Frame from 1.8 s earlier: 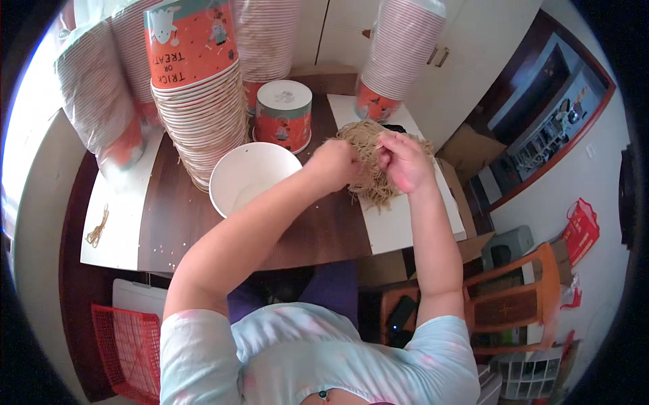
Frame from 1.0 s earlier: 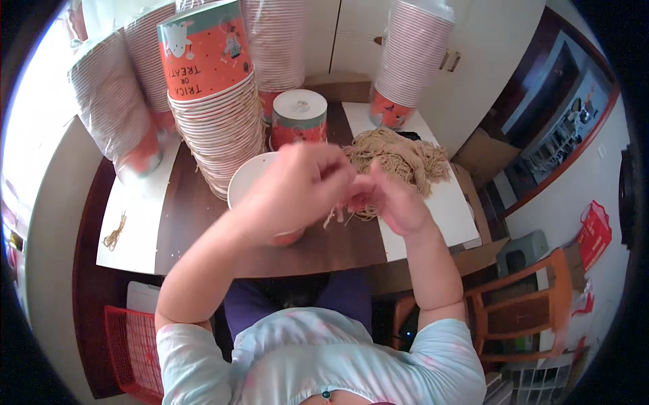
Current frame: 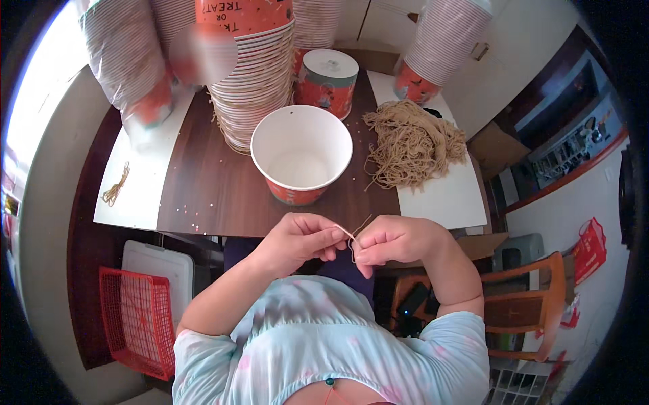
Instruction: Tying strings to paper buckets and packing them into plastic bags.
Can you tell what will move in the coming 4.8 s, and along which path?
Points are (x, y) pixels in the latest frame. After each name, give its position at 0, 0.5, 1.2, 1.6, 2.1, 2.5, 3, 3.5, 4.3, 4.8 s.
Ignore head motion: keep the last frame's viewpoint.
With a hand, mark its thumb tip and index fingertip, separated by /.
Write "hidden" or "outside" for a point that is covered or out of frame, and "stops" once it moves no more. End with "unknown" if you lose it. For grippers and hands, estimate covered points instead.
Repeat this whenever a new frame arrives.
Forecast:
orange Halloween paper bucket: (301, 154) (301, 154) (301, 154) (301, 154) (301, 154) (299, 153) (326, 195) (327, 196) (337, 191) (321, 169)
piece of jute string: (352, 237) (354, 241) (326, 242) (327, 241) (330, 251) (358, 198) (361, 160) (358, 163) (287, 182) (285, 195)
left hand: (336, 230)/(346, 234) (337, 245)/(345, 237) (320, 249)/(322, 251) (319, 237)/(328, 244) (324, 256)/(322, 254) (282, 120)/(277, 105) (279, 191)/(278, 172) (278, 192)/(280, 178) (282, 183)/(282, 181) (263, 191)/(267, 193)
right hand: (361, 262)/(367, 276) (366, 259)/(382, 269) (329, 248)/(325, 233) (336, 238)/(337, 235) (341, 251)/(340, 249) (341, 128)/(345, 127) (304, 184)/(308, 182) (293, 176)/(297, 179) (292, 184)/(294, 183) (327, 228)/(328, 198)

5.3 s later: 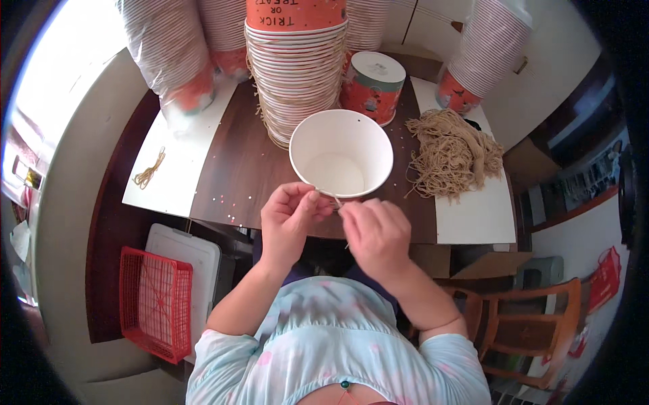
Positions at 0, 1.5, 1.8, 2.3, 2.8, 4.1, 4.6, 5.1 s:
orange Halloween paper bucket: (341, 156) (310, 156) (294, 157) (288, 160) (298, 161) (283, 162) (282, 168) (332, 174)
piece of jute string: (337, 202) (311, 206) (297, 210) (306, 209) (305, 216) (311, 208) (315, 234) (303, 210)
left hand: (311, 191)/(313, 187) (309, 211)/(293, 197) (298, 213)/(278, 205) (304, 219)/(302, 219) (301, 223)/(298, 216) (298, 229)/(302, 230) (317, 261)/(320, 262) (230, 222)/(231, 236)
right hand: (345, 215)/(349, 216) (319, 212)/(321, 205) (308, 215)/(303, 208) (313, 206)/(307, 207) (314, 212)/(308, 212) (319, 194)/(322, 196) (308, 212)/(307, 205) (387, 195)/(387, 191)

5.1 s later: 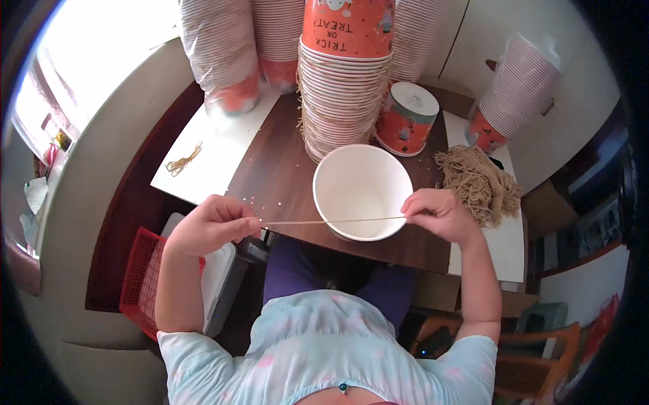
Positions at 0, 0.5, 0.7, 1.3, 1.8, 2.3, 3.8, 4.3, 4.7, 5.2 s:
orange Halloween paper bucket: (362, 193) (392, 191) (392, 191) (392, 191) (392, 191) (392, 191) (390, 186) (388, 201) (381, 206) (368, 217)
piece of jute string: (333, 221) (339, 206) (359, 193) (358, 201) (380, 217) (438, 185) (341, 212) (345, 211) (344, 218) (364, 225)
left hand: (265, 220)/(262, 233) (369, 164)/(375, 186) (347, 184)/(360, 203) (353, 197)/(359, 215) (355, 214)/(355, 223) (345, 211)/(348, 203) (324, 218)/(323, 222) (346, 216)/(352, 218) (333, 222)/(337, 224) (324, 246)/(321, 242)
right hand: (410, 220)/(410, 216) (363, 197)/(354, 163) (378, 180)/(376, 178) (359, 213)/(347, 190) (366, 221)/(367, 214) (377, 197)/(376, 195) (380, 246)/(381, 210) (353, 216)/(358, 206) (356, 235)/(358, 229) (339, 270)/(337, 262)

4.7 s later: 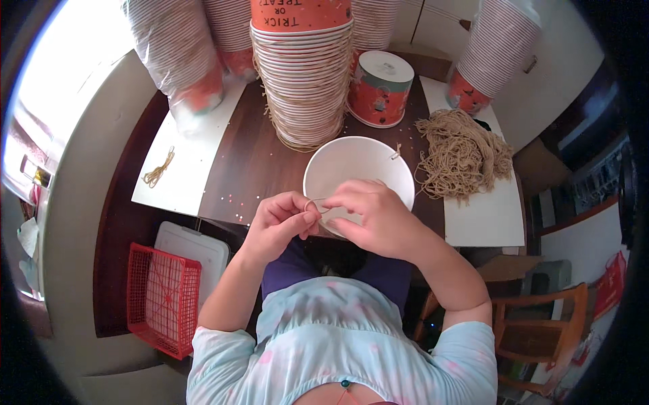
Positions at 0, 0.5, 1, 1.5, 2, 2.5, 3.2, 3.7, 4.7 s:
orange Halloween paper bucket: (358, 186) (345, 199) (302, 170) (320, 161) (318, 164) (303, 164) (323, 152) (342, 157) hidden
piece of jute string: (318, 206) (341, 210) (310, 212) (310, 209) (315, 214) (291, 192) (315, 177) (313, 197) outside
left hand: (308, 212)/(313, 213) (304, 238)/(300, 234) (317, 228)/(322, 229) (309, 229)/(303, 229) (310, 229)/(309, 221) (299, 223)/(298, 220) (312, 206)/(314, 208) (304, 189)/(308, 191) outside
right hand: (335, 222)/(335, 215) (323, 261)/(318, 254) (333, 230)/(328, 223) (321, 220)/(312, 218) (323, 215)/(316, 217) (332, 209)/(324, 209) (322, 215)/(327, 208) (334, 208)/(339, 197) unknown

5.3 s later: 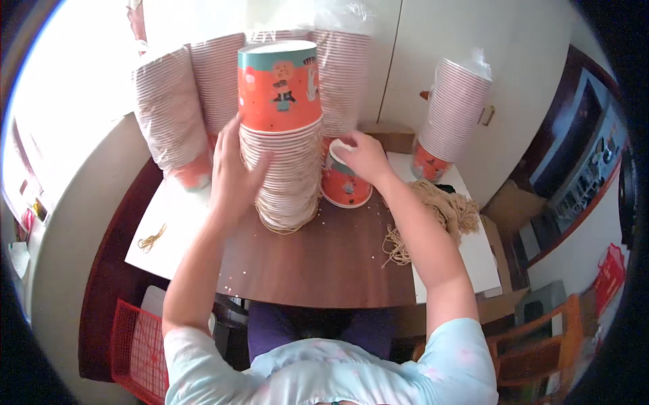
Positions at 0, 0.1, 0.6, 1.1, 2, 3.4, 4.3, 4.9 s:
orange Halloween paper bucket: (348, 173) (349, 172) (358, 172) (379, 198) (401, 219) (327, 270) (328, 296) (323, 298)
orange Halloween paper bucket: hidden hidden (339, 204) (340, 213) (355, 174) (356, 183) stops
left hand: (265, 156)/(242, 121) (311, 249)/(312, 212) (452, 365)/(478, 335) (344, 224)/(353, 227) (331, 185)/(340, 186) (291, 246)/(306, 230) (316, 252)/(322, 250) (319, 259)/(317, 251)
right hand: (329, 151)/(337, 134) (351, 173)/(358, 159) (380, 176)/(390, 161) (413, 207)/(423, 202) (436, 245)/(425, 231) (369, 262)/(369, 246) (362, 258)/(356, 256) (356, 259)/(347, 256)

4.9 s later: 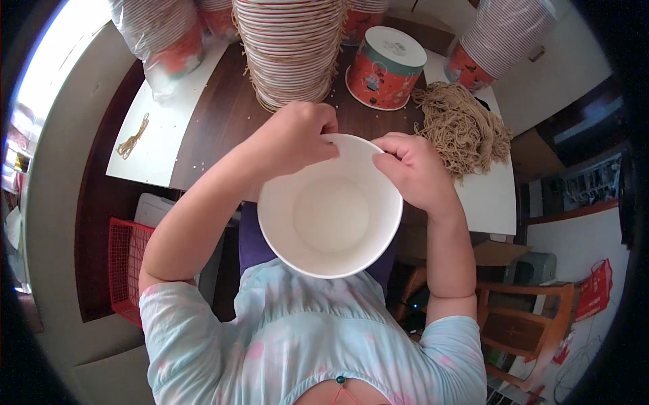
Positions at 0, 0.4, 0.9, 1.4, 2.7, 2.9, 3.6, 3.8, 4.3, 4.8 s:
orange Halloween paper bucket: (330, 206) (335, 177) (332, 139) (332, 139) (334, 141) (336, 143) (341, 146) (345, 149) (340, 151) (316, 115)
piece of jute string: hidden hidden (404, 165) (418, 184) (335, 83) (301, 114) (384, 122) (383, 122) (303, 139) (308, 145)
left hand: (329, 151)/(327, 141) (295, 124)/(298, 119) (290, 115)/(286, 95) (363, 232)/(366, 239) (276, 106)/(282, 88) (271, 107)/(277, 103) (281, 113)/(291, 104) (285, 115)/(295, 108) (266, 137)/(269, 141) (262, 161)/(270, 163)
right hand: (379, 159)/(366, 153) (398, 122)/(393, 119) (413, 170)/(413, 164) (378, 233)/(381, 223) (336, 96)/(334, 98) (303, 114)/(306, 117) (305, 109)/(309, 114) (303, 111)/(306, 118) (313, 173)/(328, 136) (340, 164)/(350, 151)

